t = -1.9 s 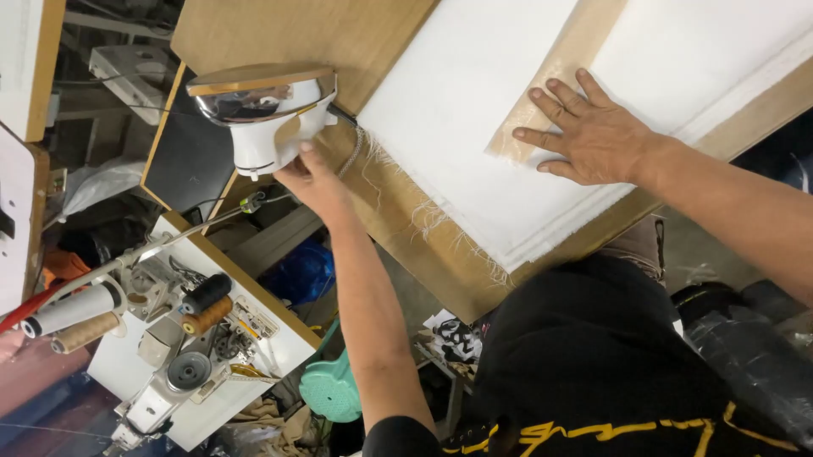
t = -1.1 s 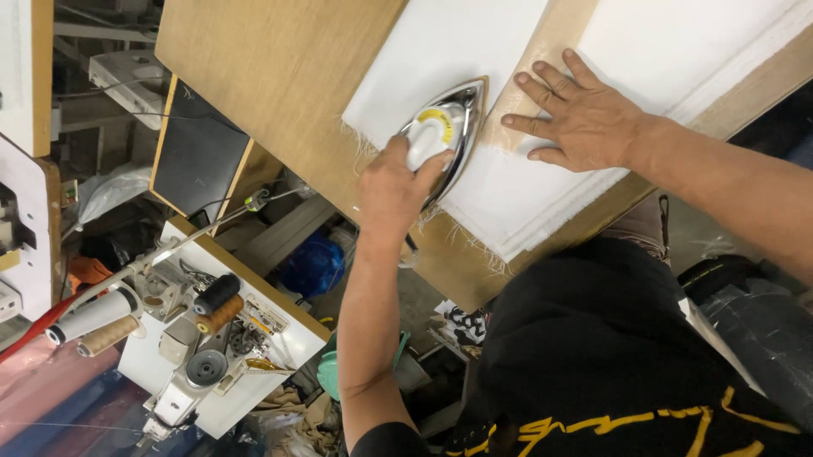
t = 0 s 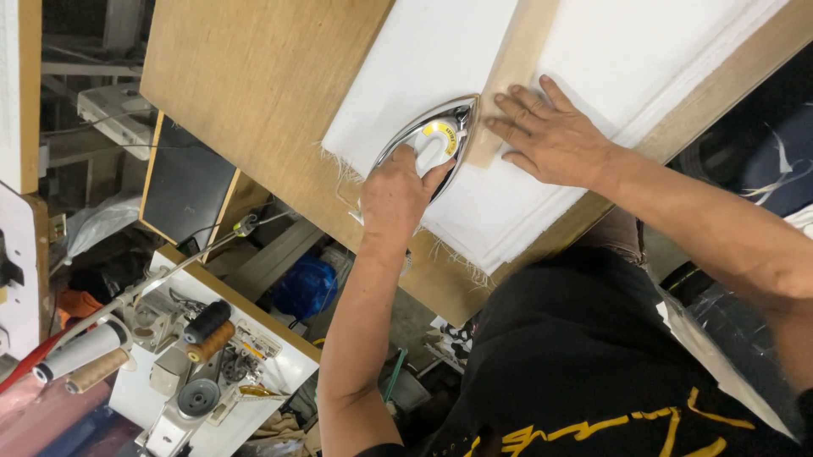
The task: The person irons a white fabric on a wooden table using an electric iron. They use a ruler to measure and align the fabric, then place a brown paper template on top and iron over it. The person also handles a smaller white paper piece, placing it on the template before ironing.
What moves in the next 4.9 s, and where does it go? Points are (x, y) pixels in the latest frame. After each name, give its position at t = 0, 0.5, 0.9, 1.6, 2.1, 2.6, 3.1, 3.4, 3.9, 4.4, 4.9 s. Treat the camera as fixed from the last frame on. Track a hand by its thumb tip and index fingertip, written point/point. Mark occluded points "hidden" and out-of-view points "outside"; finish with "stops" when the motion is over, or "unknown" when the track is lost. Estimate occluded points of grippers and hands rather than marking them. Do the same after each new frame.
chrome and white electric iron: (423, 155) (419, 156) (416, 156) (415, 149) (423, 138) (429, 138) (430, 138) (428, 132) (440, 116) (451, 107) (452, 95)
long light brown strip: (518, 63) (512, 54) (507, 56) (511, 59) (516, 53) (516, 54) (519, 56) (515, 55) (517, 53) (522, 45) (527, 49)
left hand: (453, 166)/(406, 168) (453, 166)/(403, 166) (452, 167)/(400, 168) (451, 158)/(403, 167) (457, 144)/(410, 149) (467, 150)/(414, 150) (465, 147)/(414, 149) (465, 141)/(417, 147) (478, 127)/(426, 129) (485, 116)/(434, 120) (487, 98)/(436, 107)
right hand: (504, 160)/(486, 120) (536, 92)/(485, 78) (531, 96)/(491, 83) (511, 93)/(496, 95) (514, 86)/(499, 91) (572, 42)/(552, 9) (521, 48)/(539, 58) (527, 47)/(549, 58) (526, 46)/(551, 56) (524, 14)/(552, 29) (543, 18)/(565, 30)

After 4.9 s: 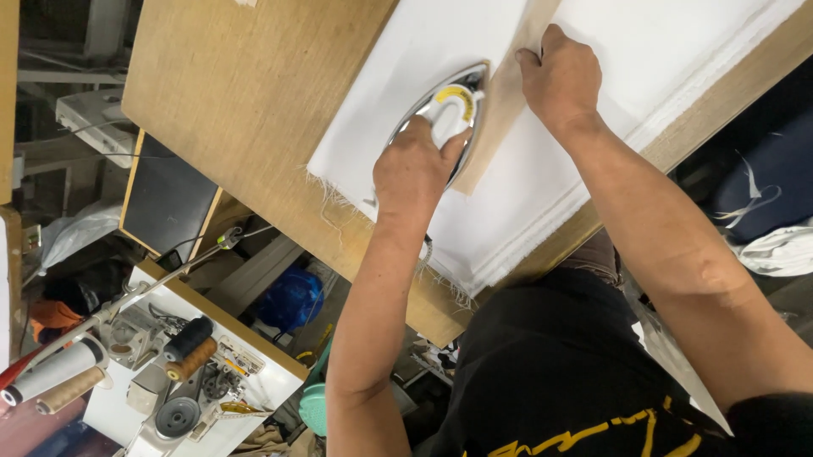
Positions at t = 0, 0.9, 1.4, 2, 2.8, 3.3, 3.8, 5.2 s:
chrome and white electric iron: (437, 128) (447, 122) (446, 111) (460, 101) (473, 83) (468, 78) (464, 82) (438, 111)
long light brown strip: (511, 84) (521, 62) (526, 59) (533, 50) (544, 24) (541, 33) (539, 35) (535, 38)
left hand: (471, 133)/(421, 139) (484, 129)/(433, 134) (480, 114)/(428, 125) (498, 108)/(444, 114) (513, 89)/(457, 95) (506, 80)/(451, 86) (501, 88)/(446, 91) (478, 122)/(424, 135)
right hand: (527, 53)/(548, 66) (530, 7)/(561, 23) (546, 19)/(567, 26) (549, 20)/(570, 27) outside outside outside (560, 15)/(541, 22)

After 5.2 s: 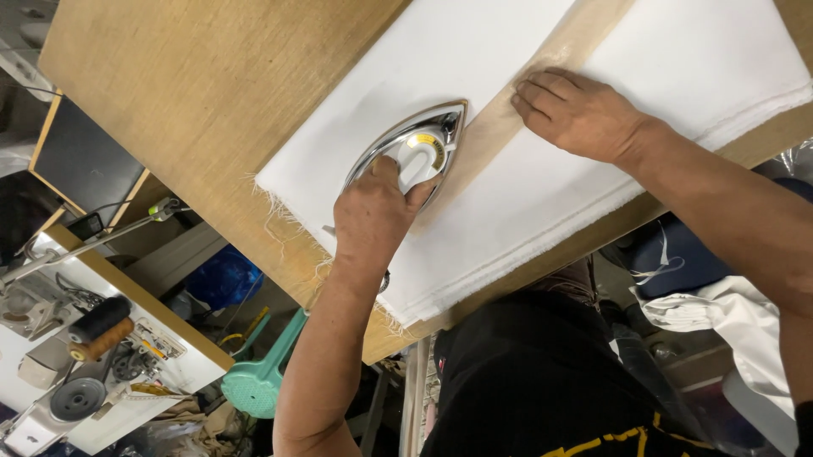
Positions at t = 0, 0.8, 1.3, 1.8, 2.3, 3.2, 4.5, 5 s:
chrome and white electric iron: (404, 163) (433, 139) (431, 141) (435, 126) (446, 112) (450, 106) (468, 91) (483, 79)
long light brown strip: (508, 112) (522, 90) (519, 93) (519, 93) (528, 89) (536, 84) (554, 76) (561, 71)
left hand: (440, 183)/(386, 182) (472, 161)/(416, 151) (471, 160)/(417, 153) (478, 150)/(420, 147) (491, 136)/(431, 132) (492, 129)/(432, 128) (510, 118)/(451, 110) (528, 106)/(466, 96)
right hand: (535, 98)/(516, 99) (537, 83)/(519, 82) (535, 86)/(519, 83) (540, 87)/(529, 88) (546, 87)/(535, 88) (566, 55)/(552, 56) (593, 28)/(578, 29) (602, 26)/(584, 24)

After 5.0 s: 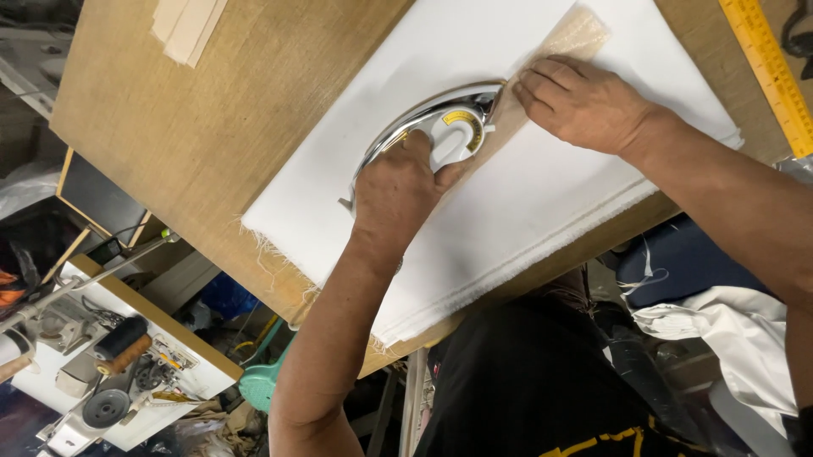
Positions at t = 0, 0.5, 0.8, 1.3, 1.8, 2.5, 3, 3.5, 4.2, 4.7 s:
chrome and white electric iron: (427, 140) (433, 138) (432, 134) (441, 129) (448, 127) (448, 125) (457, 114) (462, 106) (462, 110) (470, 102)
long light brown strip: (500, 127) (505, 127) (505, 124) (498, 136) (505, 130) (494, 138) (495, 137) (490, 142) (488, 150) (485, 156)
left hand: (469, 163)/(414, 154) (474, 160)/(421, 150) (471, 155)/(417, 153) (487, 142)/(427, 143) (493, 132)/(430, 125) (490, 140)/(432, 142) (499, 128)/(442, 130) (503, 121)/(447, 123) (501, 123)/(449, 119) (521, 112)/(459, 114)
right hand: (533, 89)/(518, 86) (544, 68)/(517, 64) (546, 69)/(531, 66) (553, 67)/(538, 66) (639, 57)/(631, 40) (569, 49)/(552, 52) (575, 44)/(558, 48) (615, 59)/(567, 43) (574, 26)/(596, 47) (575, 26)/(588, 27)

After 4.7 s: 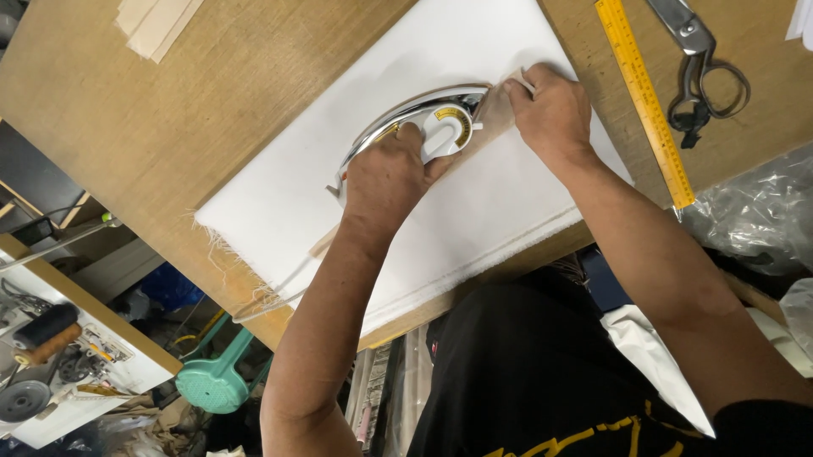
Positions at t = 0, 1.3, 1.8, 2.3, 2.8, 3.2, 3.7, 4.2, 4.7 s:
chrome and white electric iron: (414, 140) (452, 121) (452, 122) (460, 129) (468, 132) (459, 144) (460, 156) (457, 171) (454, 194)
long light brown strip: (434, 178) (409, 180) stops
yellow ruler: (644, 99) (644, 99) (644, 99) (644, 99) (644, 99) (650, 95) (623, 31) (548, 33) (515, 56)
large metal tailor scissors: (696, 51) (696, 51) outside stops
left hand: (456, 154)/(404, 148) (497, 140)/(444, 126) (492, 134)/(439, 123) (529, 131)/(474, 107) (531, 125)/(484, 108) (514, 136)/(465, 136) (510, 148)/(463, 157) (508, 171)/(465, 182) (501, 193)/(462, 211)
right hand: (511, 83)/(522, 84) (571, 97)/(585, 81) (704, 49)/(705, 23) (640, 107)/(643, 89) unknown

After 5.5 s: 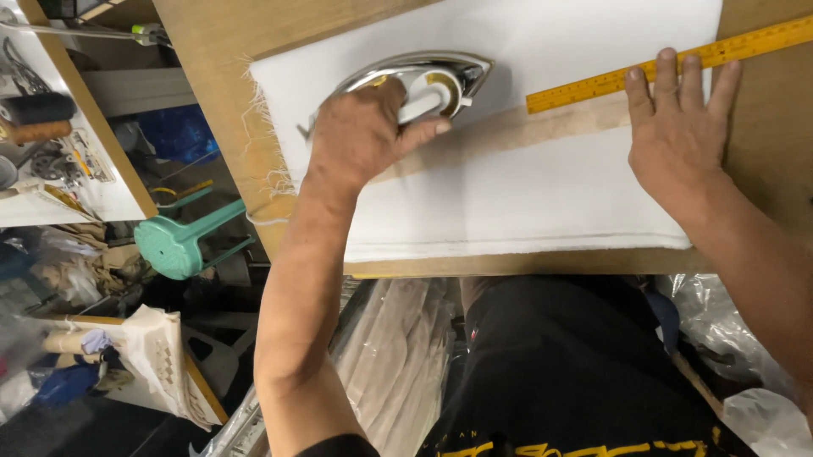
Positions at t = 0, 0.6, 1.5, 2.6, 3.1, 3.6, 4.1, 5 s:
chrome and white electric iron: (396, 102) (418, 123) (413, 132) (391, 155) (376, 170) (336, 197) (330, 140) (354, 137)
long light brown strip: (508, 132) (508, 132) (508, 131) (500, 129) (483, 134) (491, 138) (466, 142) (491, 127)
yellow ruler: (673, 67) (660, 68) (636, 76) (596, 83) (563, 95) (561, 105) (608, 108) (608, 108)
left hand: (444, 131)/(396, 113) (454, 152)/(407, 140) (455, 157)/(415, 141) (435, 183)/(392, 172) (416, 200)/(376, 189) (369, 212)/(337, 206) (358, 161)/(320, 154) (388, 167)/(350, 154)
right hand: (652, 121)/(634, 68) (616, 119)/(634, 69) (606, 116)/(631, 66) (574, 119)/(595, 70) (533, 132)/(552, 87) (530, 145)/(546, 100) (483, 156)/(483, 128) (447, 174)/(443, 145)

